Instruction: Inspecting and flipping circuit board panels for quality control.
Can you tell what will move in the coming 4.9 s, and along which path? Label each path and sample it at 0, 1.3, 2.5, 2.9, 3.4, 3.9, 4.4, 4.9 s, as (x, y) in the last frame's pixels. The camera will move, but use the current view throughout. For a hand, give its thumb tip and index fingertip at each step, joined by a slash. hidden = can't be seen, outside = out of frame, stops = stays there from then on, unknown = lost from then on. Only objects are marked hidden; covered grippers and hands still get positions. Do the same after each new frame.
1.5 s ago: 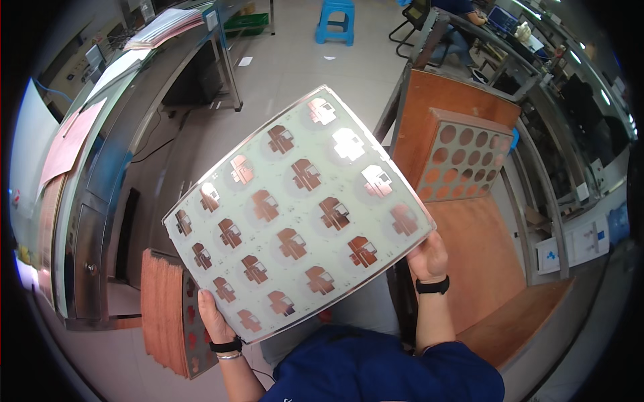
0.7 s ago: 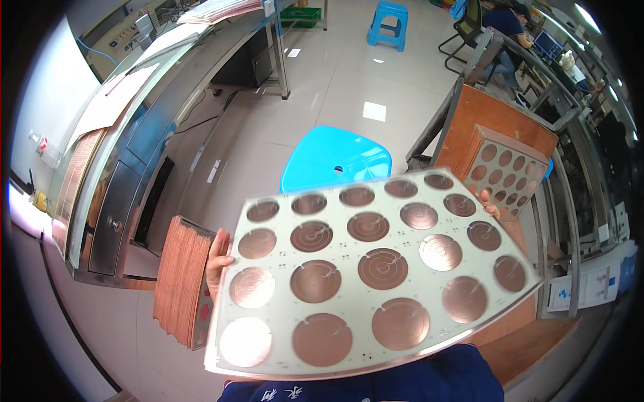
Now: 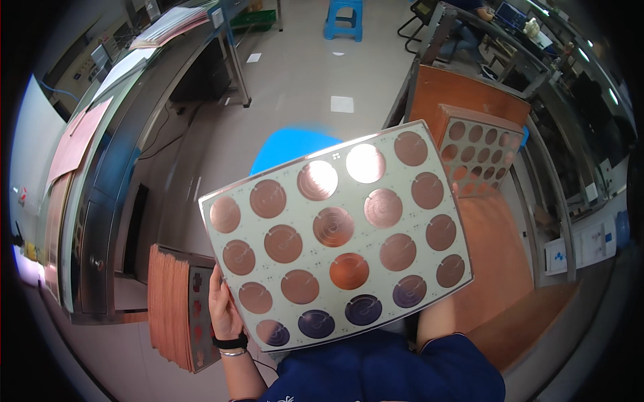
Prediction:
green circuit board panel with copper circles: (335, 239) (486, 230) (473, 160) stops
batch of green circuit board panels: hidden hidden hidden hidden hidden (214, 311) (242, 319) (226, 287)
left hand: (223, 285)/(219, 262) (298, 277)/(306, 270) (259, 282)/(265, 273) (190, 338)/(189, 331) (192, 364)/(193, 365) (211, 364)/(206, 372) (253, 365)/(243, 362) (260, 312)/(244, 305)
right hand: (439, 220)/(419, 207) (505, 256)/(507, 250) (428, 168)/(449, 157) (406, 166)/(413, 151) (239, 264)/(220, 252) (246, 324)/(226, 312) (257, 328)/(248, 317) (236, 275)/(236, 273)

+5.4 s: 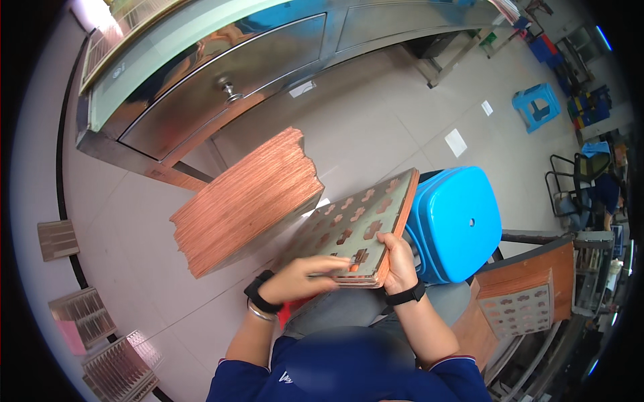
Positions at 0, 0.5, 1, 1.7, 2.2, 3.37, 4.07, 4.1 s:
batch of green circuit board panels: (357, 229) (351, 232) (357, 225) (458, 245) (443, 246) (454, 248) (443, 171) (443, 171)
left hand: (334, 275)/(341, 257) (282, 253)/(281, 259) (285, 255)/(289, 264) (330, 214)/(339, 228) (337, 210)/(339, 223) (356, 210)/(358, 216) (369, 223)/(379, 213) (373, 223)/(387, 210)
right hand: (378, 235)/(373, 227) (378, 234)/(374, 224) (380, 243)/(388, 228) (491, 303)/(487, 284) (474, 297)/(471, 286) (463, 304)/(478, 293) (496, 323)/(490, 310) (494, 322)/(488, 309)

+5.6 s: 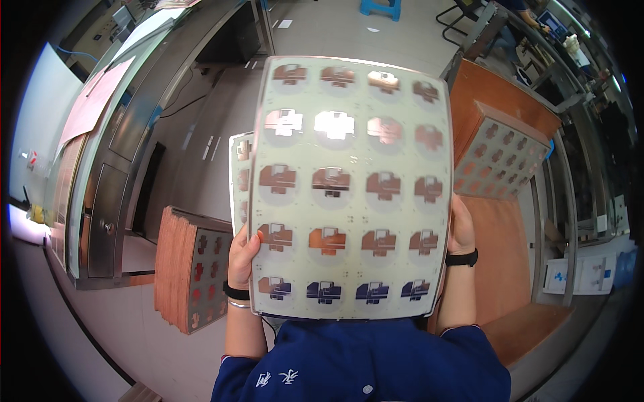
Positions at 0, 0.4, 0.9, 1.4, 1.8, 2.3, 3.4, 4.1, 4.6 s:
green circuit board panel with copper circles: (352, 186) (360, 136) (349, 170) (335, 196) (330, 188) (323, 183) (310, 159) (323, 158) (317, 159)
left hand: (250, 233)/(263, 212) (251, 233)/(273, 209) (250, 240)/(252, 219) (229, 244)/(236, 239) (221, 246)/(229, 244) (195, 254)/(202, 246) (243, 238)/(264, 211) (254, 236)/(254, 213) (241, 240)/(246, 221)
right hand: (452, 198)/(435, 188) (450, 179)/(443, 165) (494, 204)/(482, 184) (456, 205)/(446, 192) (453, 212)/(443, 201) (471, 201)/(468, 188) (426, 190)/(420, 180) (456, 203)/(448, 184) (445, 208)/(440, 188)

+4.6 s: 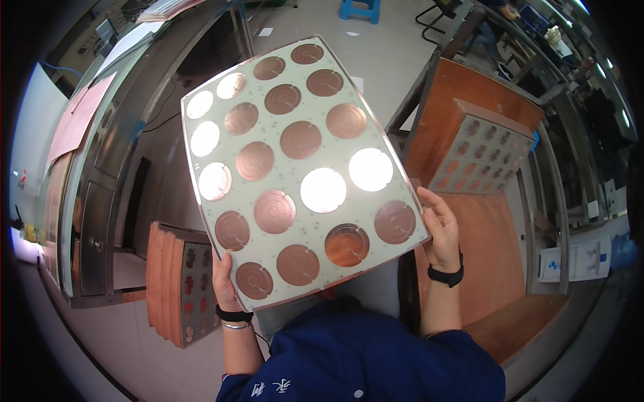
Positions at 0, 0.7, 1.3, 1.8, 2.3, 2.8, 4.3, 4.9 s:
green circuit board panel with copper circles: (294, 169) (333, 180) (334, 159) (309, 195) (298, 197) (298, 202) (306, 179) (325, 184)
left hand: (225, 253)/(230, 233) (212, 250)/(235, 223) (248, 248)/(244, 227) (206, 253)/(218, 251) (200, 257)/(208, 256) (197, 258)/(205, 259) (232, 246)/(235, 223) (247, 248)/(254, 226)
right hand: (427, 210)/(421, 190) (430, 191)/(418, 182) (465, 199)/(455, 183) (453, 200)/(441, 188) (437, 206)/(427, 197) (431, 208)/(421, 201) (444, 198)/(427, 188) (435, 209)/(421, 201)

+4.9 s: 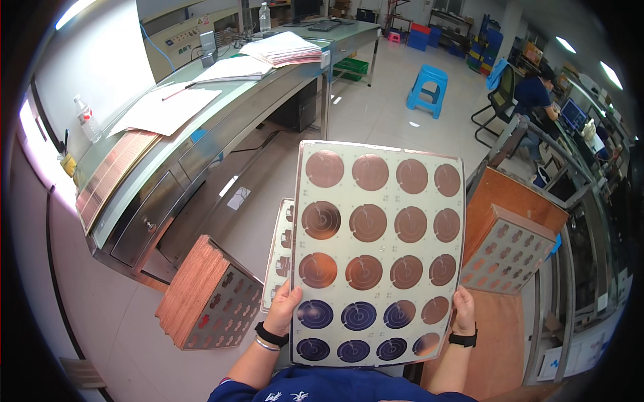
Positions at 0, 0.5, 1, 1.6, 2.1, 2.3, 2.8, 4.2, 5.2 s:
green circuit board panel with copper circles: (377, 256) (380, 259) (377, 260) (362, 257) (380, 255) (385, 248) (397, 211) (389, 257) (386, 239)
left hand: (298, 288)/(307, 273) (295, 288)/(304, 273) (292, 285)/(299, 269) (294, 253)/(307, 244) (292, 249)/(301, 242) (292, 252)/(299, 241) (280, 243)/(283, 238) (281, 258)/(286, 243) (284, 272)/(284, 250)
right hand: (457, 293)/(447, 286) (452, 294)/(445, 285) (452, 288)/(443, 280) (455, 258)/(439, 246) (454, 260)/(441, 245) (460, 255)/(449, 239) (481, 247)/(485, 231) (453, 258)/(451, 242) (456, 275)/(456, 260)

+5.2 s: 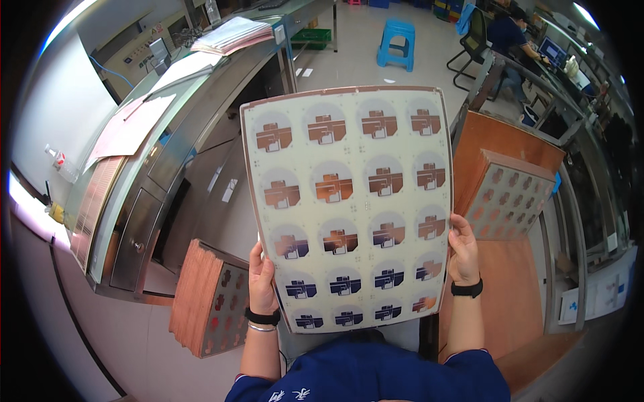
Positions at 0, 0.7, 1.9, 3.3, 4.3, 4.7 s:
green circuit board panel with copper circles: (354, 211) (410, 211) (511, 212) (499, 208) stops
green circuit board panel with copper circles: (345, 266) (345, 266) (345, 266) (332, 231) (323, 218) (316, 220)
left hand: (268, 260)/(264, 238) (269, 243)/(270, 220) (273, 256)/(279, 247) (251, 280)/(250, 266) (274, 270)/(281, 249) (266, 264)/(274, 248)
right hand: (450, 232)/(448, 216) (471, 254)/(468, 233) (490, 213)/(502, 209) (423, 249)/(426, 231) (428, 252)/(424, 236) (463, 237)/(445, 224)

